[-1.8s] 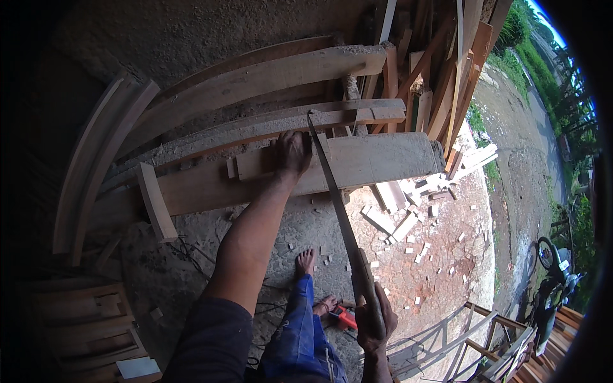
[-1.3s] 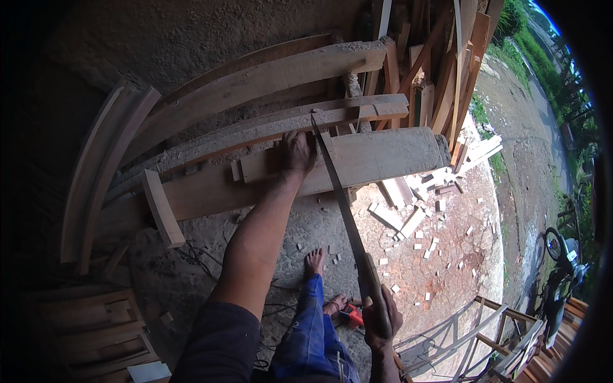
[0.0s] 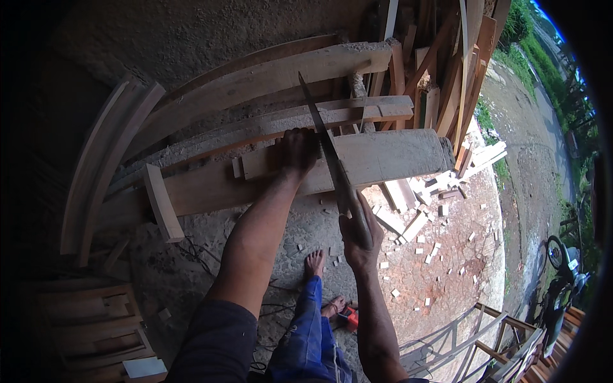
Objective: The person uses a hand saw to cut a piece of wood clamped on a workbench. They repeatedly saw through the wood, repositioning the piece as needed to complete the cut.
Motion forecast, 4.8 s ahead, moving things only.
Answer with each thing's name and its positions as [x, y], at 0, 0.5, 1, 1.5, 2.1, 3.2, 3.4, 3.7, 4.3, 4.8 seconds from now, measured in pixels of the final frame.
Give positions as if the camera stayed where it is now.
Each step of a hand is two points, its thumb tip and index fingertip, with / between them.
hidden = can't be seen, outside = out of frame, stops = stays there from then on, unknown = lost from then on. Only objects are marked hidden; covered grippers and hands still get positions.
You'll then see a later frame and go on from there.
hand saw: [339, 174] [337, 173] [337, 176] [333, 178] [340, 207] [349, 234] [368, 223] [375, 239] [380, 224] [365, 216]
left hand: [314, 137]/[310, 141] [312, 141]/[310, 140] [311, 141]/[309, 140] [305, 139]/[305, 137] [306, 139]/[304, 138] [296, 126]/[294, 131] [302, 135]/[292, 125] [299, 164]/[280, 135] [310, 173]/[309, 145] [315, 169]/[313, 146]
right hand: [340, 225]/[358, 200] [340, 225]/[359, 199] [340, 228]/[356, 205] [335, 231]/[353, 207] [344, 265]/[358, 247] [358, 299]/[374, 281] [366, 288]/[387, 271] [386, 313]/[405, 295] [390, 296]/[409, 273] [368, 301]/[387, 269]

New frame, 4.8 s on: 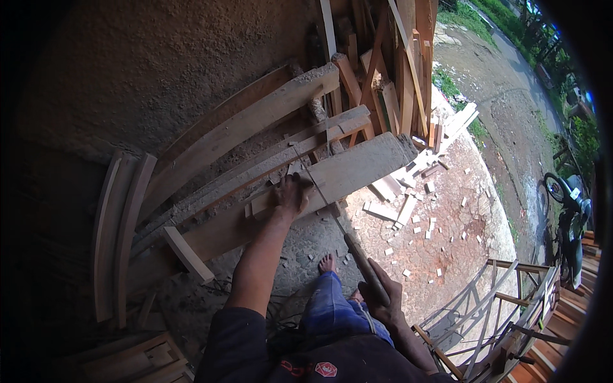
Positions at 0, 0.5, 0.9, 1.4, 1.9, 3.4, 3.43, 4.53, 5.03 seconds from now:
hand saw: [345, 228] [339, 227] [351, 249] [350, 252] [350, 252] [362, 240] [362, 240] [343, 222] [342, 227]
left hand: [303, 194]/[296, 177] [298, 193]/[294, 177] [302, 195]/[295, 182] [300, 197]/[294, 181] [301, 200]/[294, 182] [303, 180]/[294, 167] [304, 181]/[295, 168] [301, 170]/[295, 175] [299, 167]/[293, 172]
right hand: [363, 288]/[371, 261] [357, 281]/[365, 255] [372, 308]/[382, 282] [369, 307]/[377, 283] [369, 308]/[379, 282] [381, 294]/[392, 274] [380, 293]/[391, 274] [362, 274]/[372, 253] [362, 275]/[371, 256]

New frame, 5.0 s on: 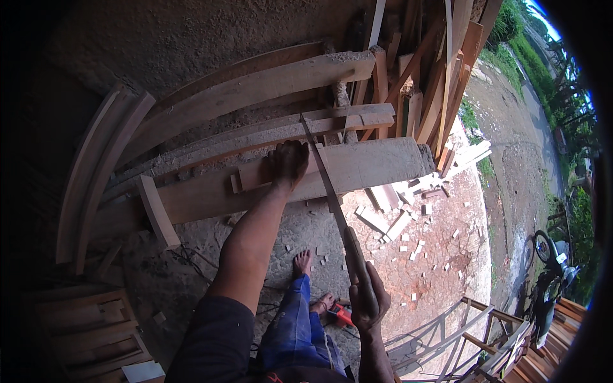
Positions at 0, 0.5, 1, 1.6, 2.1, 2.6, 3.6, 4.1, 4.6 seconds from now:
hand saw: [342, 223] [343, 225] [343, 220] [338, 207] [340, 227] [345, 243] [338, 227] [329, 220] [329, 220]
right hand: [352, 285]/[367, 265] [350, 287]/[367, 265] [350, 279]/[364, 258] [339, 253]/[356, 228] [347, 289]/[363, 265] [350, 299]/[367, 277] [341, 288]/[359, 266] [335, 277]/[353, 255] [337, 278]/[353, 257]

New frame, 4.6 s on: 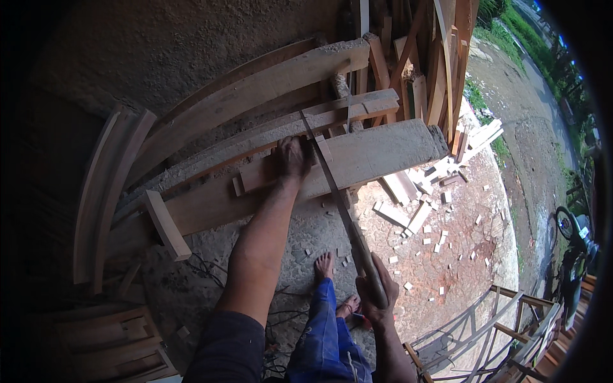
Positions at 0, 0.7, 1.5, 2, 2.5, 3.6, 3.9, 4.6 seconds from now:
hand saw: [347, 215] [357, 234] [348, 232] [355, 237] [354, 238] [362, 244] [345, 191] [362, 246]
right hand: [359, 277]/[375, 254] [362, 295]/[380, 273] [362, 294]/[375, 275] [363, 301]/[376, 283] [365, 303]/[378, 285] [369, 302]/[383, 286] [356, 253]/[370, 231] [367, 303]/[380, 285]

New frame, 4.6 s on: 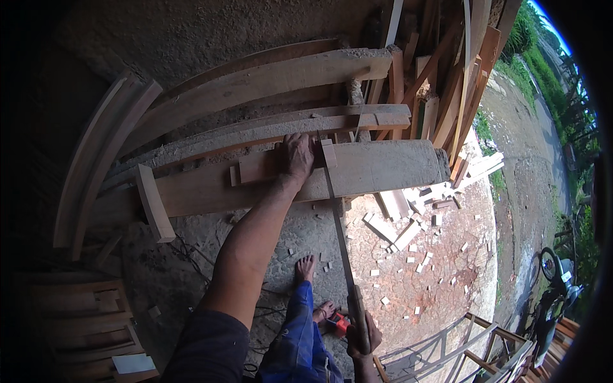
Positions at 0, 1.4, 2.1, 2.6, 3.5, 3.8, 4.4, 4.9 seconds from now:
hand saw: [346, 257] [333, 212] [327, 170] [406, 219] [456, 307] [455, 316] [433, 292] [410, 273]
short wooden board: [283, 162] [267, 173] [267, 177] [280, 174] [336, 257] [374, 222] stops
left hand: [307, 144]/[307, 145] [297, 156]/[293, 148] [300, 146]/[296, 148] [295, 169]/[291, 138] [371, 256]/[357, 242] [384, 228]/[379, 220] [221, 228]/[217, 220] [176, 217]/[162, 218]
right hand: [344, 316]/[359, 299] [337, 277]/[355, 251] [331, 228]/[349, 199] [391, 312]/[420, 290] [412, 368]/[435, 360] [419, 366]/[440, 358] [420, 346]/[437, 328] [415, 360]/[428, 342]

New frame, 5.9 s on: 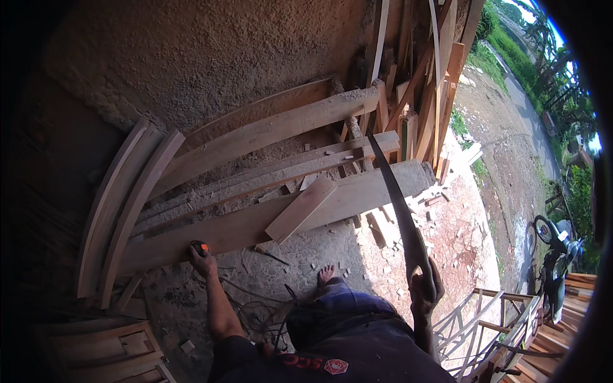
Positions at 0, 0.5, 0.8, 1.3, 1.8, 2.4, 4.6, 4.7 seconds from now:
hand saw: [407, 225] [402, 226] [400, 239] [400, 244] [401, 242] [400, 247] [373, 241] [372, 241]
short pale wooden board: [301, 210] [307, 205] [310, 205] [312, 203] [313, 200] [314, 200] [311, 206] [312, 206]
left hand: [203, 250]/[188, 245] [296, 220]/[276, 201] [325, 210]/[320, 183] [324, 210]/[330, 188] [324, 206]/[330, 181] [328, 202]/[322, 181] [327, 183]/[321, 184] [329, 185]/[323, 186]
right hand: [417, 278]/[427, 260] [412, 275]/[421, 259] [412, 285]/[420, 272] [405, 290]/[416, 276] [404, 290]/[412, 276] [402, 288]/[411, 273] [385, 292]/[398, 271] [385, 293]/[399, 272]

